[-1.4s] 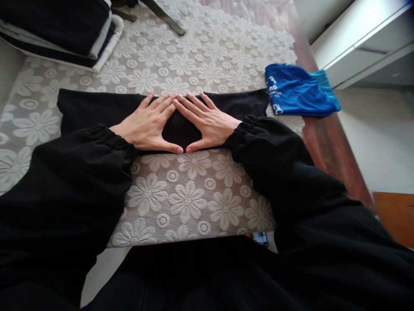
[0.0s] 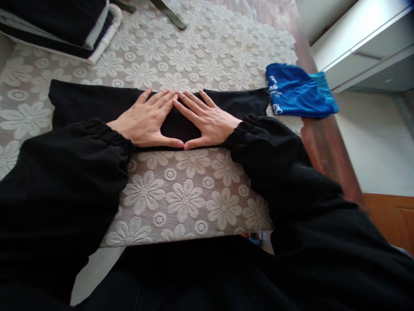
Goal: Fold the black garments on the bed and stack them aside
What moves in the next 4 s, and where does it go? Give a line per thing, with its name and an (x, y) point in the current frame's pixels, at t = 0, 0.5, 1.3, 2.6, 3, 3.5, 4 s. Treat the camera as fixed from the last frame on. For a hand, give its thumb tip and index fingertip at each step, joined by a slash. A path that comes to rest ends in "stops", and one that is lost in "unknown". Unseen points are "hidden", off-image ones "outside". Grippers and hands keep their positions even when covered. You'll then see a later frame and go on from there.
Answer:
left hand: (186, 146)/(181, 95) (185, 146)/(182, 95) (117, 150)/(118, 100) (129, 125)/(115, 92) (156, 129)/(143, 94) (183, 136)/(175, 100) (182, 136)/(175, 98)
right hand: (184, 149)/(170, 103) (183, 150)/(170, 104) (230, 146)/(219, 111) unknown

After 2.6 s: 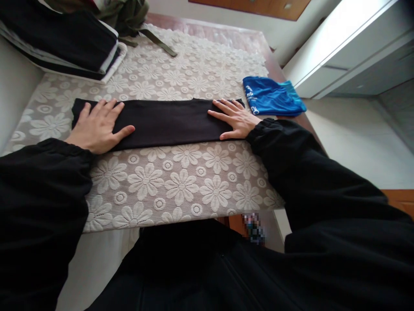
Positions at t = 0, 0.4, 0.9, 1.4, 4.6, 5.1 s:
black pants: (166, 123) (166, 123) (166, 123) (166, 123) hidden (152, 107)
left hand: (135, 125)/(123, 103) (156, 128)/(145, 103) (178, 133)/(171, 106) (177, 134)/(170, 105) unknown

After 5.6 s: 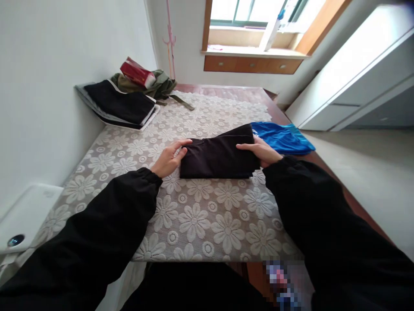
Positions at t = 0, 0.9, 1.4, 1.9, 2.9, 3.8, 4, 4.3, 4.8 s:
black pants: (217, 156) (214, 159) (212, 159) (210, 158) (287, 102) (287, 134) (281, 137) stops
left hand: (186, 148)/(191, 143) (190, 159)/(190, 143) (191, 162)/(192, 148) (190, 162)/(189, 143) (191, 160)/(193, 155) stops
right hand: (234, 147)/(235, 139) (239, 163)/(241, 151) (234, 159)/(239, 135) (237, 162)/(235, 139) (323, 89)/(303, 72) (317, 130)/(305, 119) (307, 134)/(301, 126) (260, 134)/(265, 126) (260, 135)/(265, 127)

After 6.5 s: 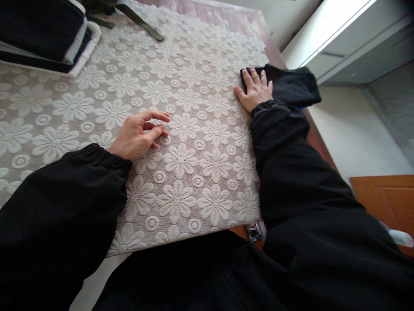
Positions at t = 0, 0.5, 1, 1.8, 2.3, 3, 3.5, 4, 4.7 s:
black pants with white stripe: (36, 26) (36, 26) (36, 26) outside (146, 105) (149, 106) (185, 107) (183, 112) (135, 63)
left hand: (168, 129)/(170, 124) (167, 129)/(170, 124) (166, 133)/(172, 127) (66, 60)/(54, 48) (154, 103)/(149, 90) (81, 112)/(89, 109) (102, 118)/(89, 113) (103, 108)/(88, 98) (18, 83)/outside
right hand: (234, 87)/(241, 76) (234, 87)/(241, 74) (232, 87)/(242, 73) (235, 83)/(243, 70) (234, 85)/(241, 73) (101, 146)/(96, 129) (278, 35)/(274, 34) (260, 105)/(257, 105) (236, 77)/(231, 53)

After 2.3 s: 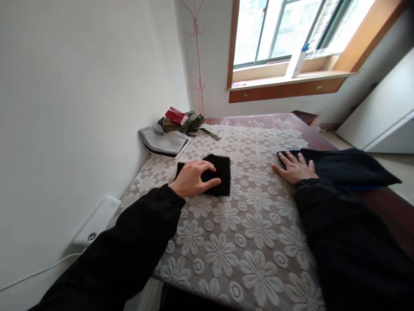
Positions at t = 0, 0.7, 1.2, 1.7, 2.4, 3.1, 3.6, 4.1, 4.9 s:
black pants with white stripe: (208, 175) (205, 175) (228, 179) (230, 181) (206, 157) (206, 169) (205, 169) (210, 168) (206, 197)
left hand: (214, 177)/(212, 170) (176, 175)/(179, 174) (184, 179)/(178, 175) (185, 174)/(179, 168) (165, 165)/(158, 155) (197, 172)/(194, 162) (182, 163)/(182, 158) (178, 161)/(178, 158) (151, 192)/(151, 197)
right hand: (272, 163)/(278, 154) (180, 194)/(181, 185) (279, 154)/(282, 149) (300, 181)/(298, 181) (269, 161)/(262, 149) (231, 173)/(230, 162) (239, 160)/(239, 155) (246, 159)/(245, 155) (274, 188)/(280, 193)

